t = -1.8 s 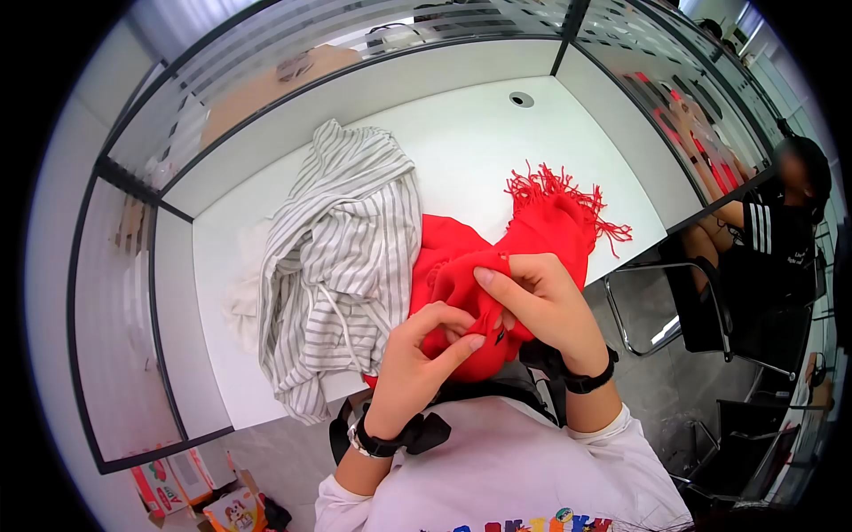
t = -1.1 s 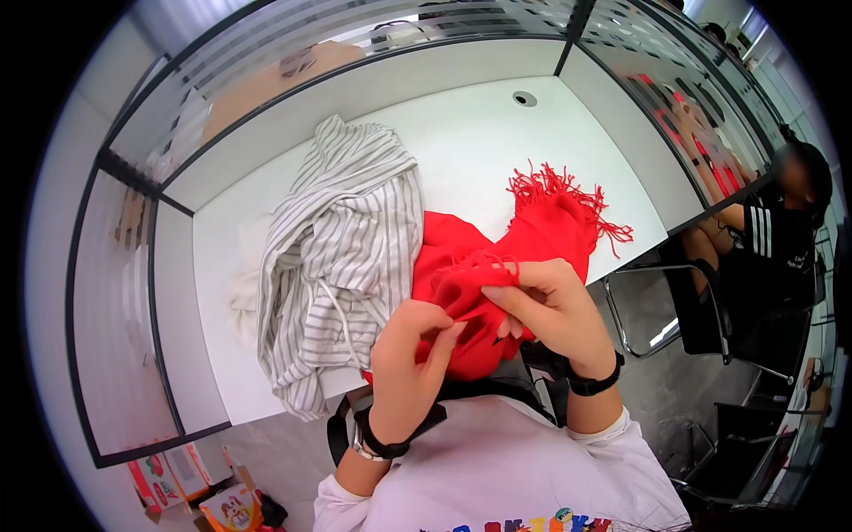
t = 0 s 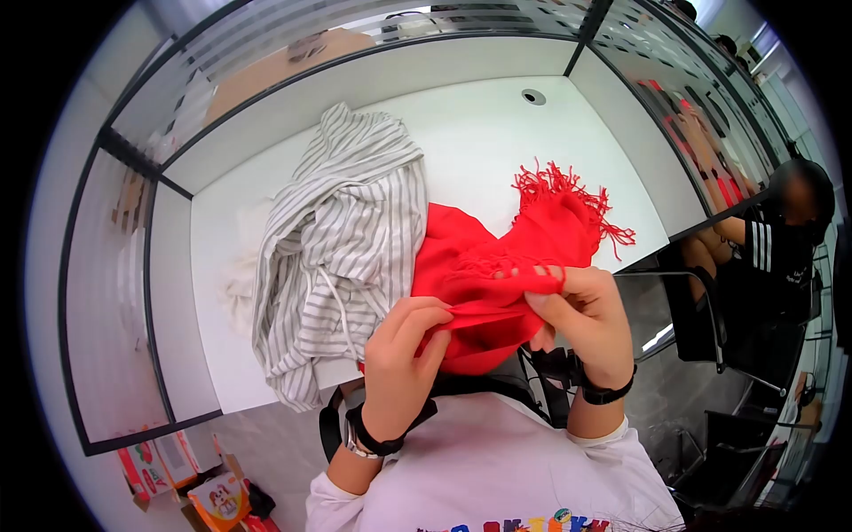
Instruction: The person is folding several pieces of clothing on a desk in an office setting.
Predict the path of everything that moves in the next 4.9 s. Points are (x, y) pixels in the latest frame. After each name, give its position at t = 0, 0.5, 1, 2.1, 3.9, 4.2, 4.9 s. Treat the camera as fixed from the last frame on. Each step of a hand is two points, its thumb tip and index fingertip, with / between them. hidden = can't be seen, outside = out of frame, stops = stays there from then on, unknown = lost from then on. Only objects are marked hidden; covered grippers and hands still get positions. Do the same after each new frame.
red fringed scarf: (495, 269) (496, 273) (514, 257) (522, 253) hidden (647, 402) (787, 207)
left hand: (442, 325)/(442, 312) (480, 344)/(469, 335) (479, 319)/(468, 313) (498, 360)/(495, 350) unknown
right hand: (527, 291)/(503, 274) (545, 282)/(524, 268) (545, 252)/(525, 239) (538, 279)/(523, 261) unknown

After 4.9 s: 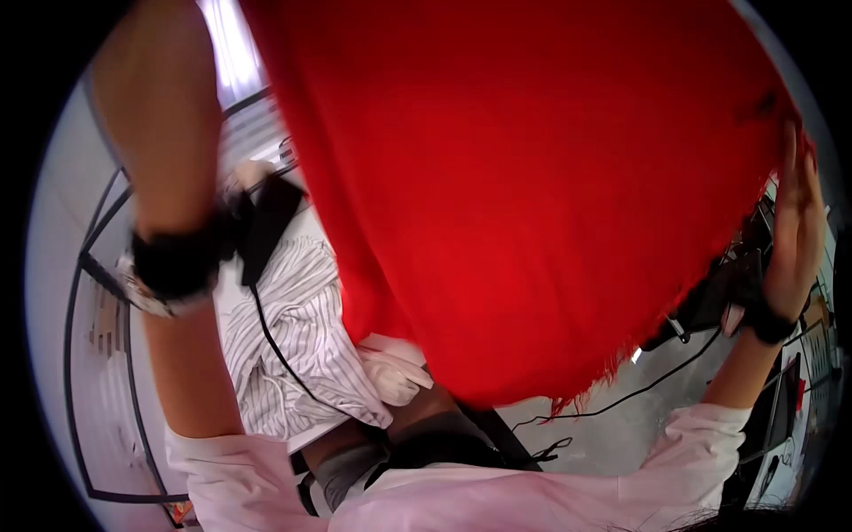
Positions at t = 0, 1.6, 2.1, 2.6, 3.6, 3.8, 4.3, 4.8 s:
red fringed scarf: (519, 173) (667, 215) (430, 161) (390, 262) (403, 268) (406, 273) (411, 277) (410, 285)

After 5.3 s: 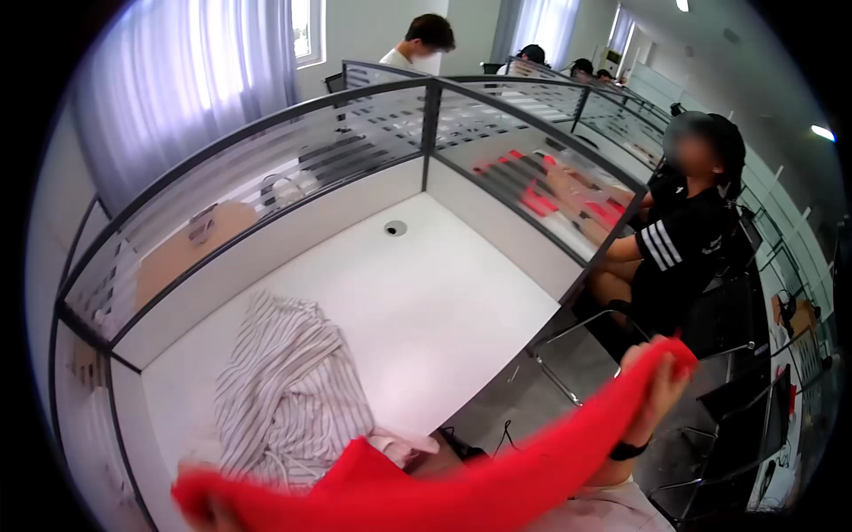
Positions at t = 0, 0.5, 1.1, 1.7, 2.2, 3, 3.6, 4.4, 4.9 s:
red fringed scarf: (459, 495) (437, 399) (441, 417) (483, 450) (501, 449) (402, 326) (400, 333) (513, 90) (565, 185)
left hand: (200, 463)/(202, 446) (411, 443)/(398, 432) (461, 465)/(469, 429) (436, 489)/(406, 474) (410, 510)/(381, 497) (353, 352)/(344, 337) (341, 342)/(345, 354) stops
right hand: (659, 352)/(651, 349) (484, 395)/(474, 390) (471, 441)/(465, 410) (514, 436)/(520, 414) (573, 413)/(575, 396) (489, 352)/(482, 334) (386, 274)/(385, 263) (559, 157)/(549, 149) (486, 335)/(485, 315)

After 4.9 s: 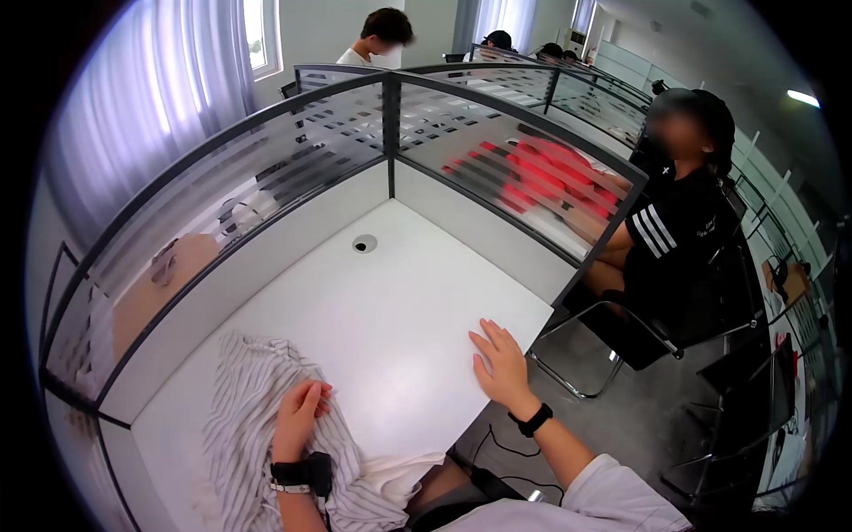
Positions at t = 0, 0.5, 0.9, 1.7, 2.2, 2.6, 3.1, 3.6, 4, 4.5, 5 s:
gray-striped white hooded shirt: (260, 426) (260, 426) (260, 426) (260, 426) (260, 426) (260, 426) (260, 426) (260, 426) (267, 446) (279, 452) (269, 485)
left hand: (316, 381)/(329, 388) (314, 382)/(328, 388) (314, 382)/(327, 386) outside/(437, 523) outside outside outside (292, 519)/(279, 498) (302, 376)/(302, 367) (194, 445)/(200, 426) outside

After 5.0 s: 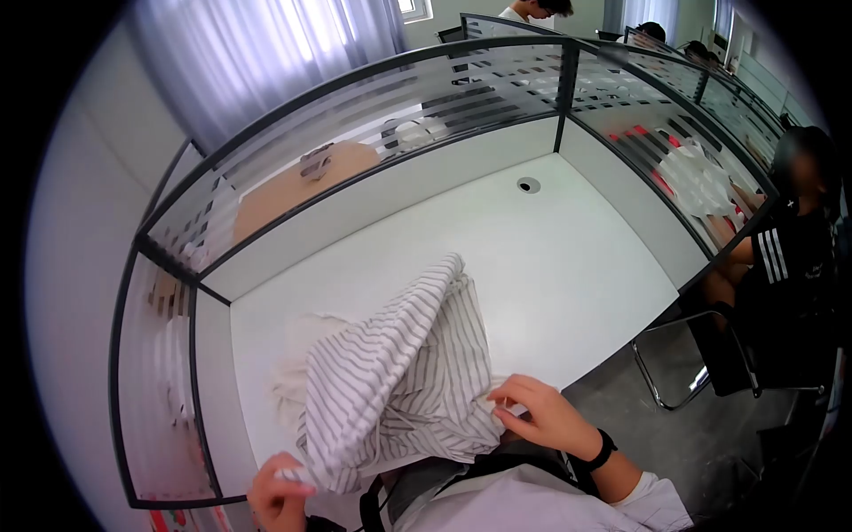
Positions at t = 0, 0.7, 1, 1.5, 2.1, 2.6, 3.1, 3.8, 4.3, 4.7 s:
gray-striped white hooded shirt: (397, 372) (387, 397) (376, 408) outside (341, 304) (439, 315) (440, 316) (434, 318) (432, 317) (427, 320)
left hand: (301, 479)/(296, 486) (179, 509)/(180, 495) (122, 482)/(110, 456) unknown
right hand: (499, 410)/(494, 396) (510, 312)/(487, 290) (568, 279)/(540, 269) (694, 402)/(713, 334) (541, 102)/(537, 71) (531, 316)/(527, 277) (571, 219)/(566, 224) (543, 344)/(546, 315) stops

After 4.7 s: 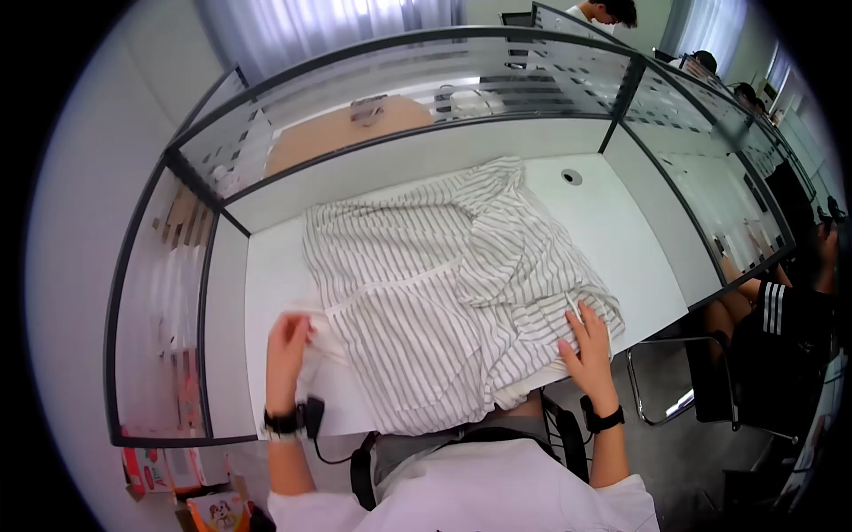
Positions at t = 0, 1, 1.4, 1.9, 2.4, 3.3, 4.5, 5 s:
gray-striped white hooded shirt: (450, 293) (452, 305) (456, 300) (443, 298) (439, 296) (437, 295) (533, 262) (519, 280)
left hand: (304, 319)/(310, 320) (325, 419)/(329, 427) (319, 407)/(319, 412) (338, 306)/(326, 309) (314, 328)/(306, 331) (347, 382)/(345, 364) (456, 101)/(460, 102) (469, 351)/(469, 359)
right hand: (563, 339)/(571, 311) (561, 340)/(569, 313) (577, 345)/(578, 325) (574, 341)/(576, 322) (579, 343)/(579, 323) (379, 406)/(353, 379) (625, 328)/(621, 330) (626, 353)/(624, 350)

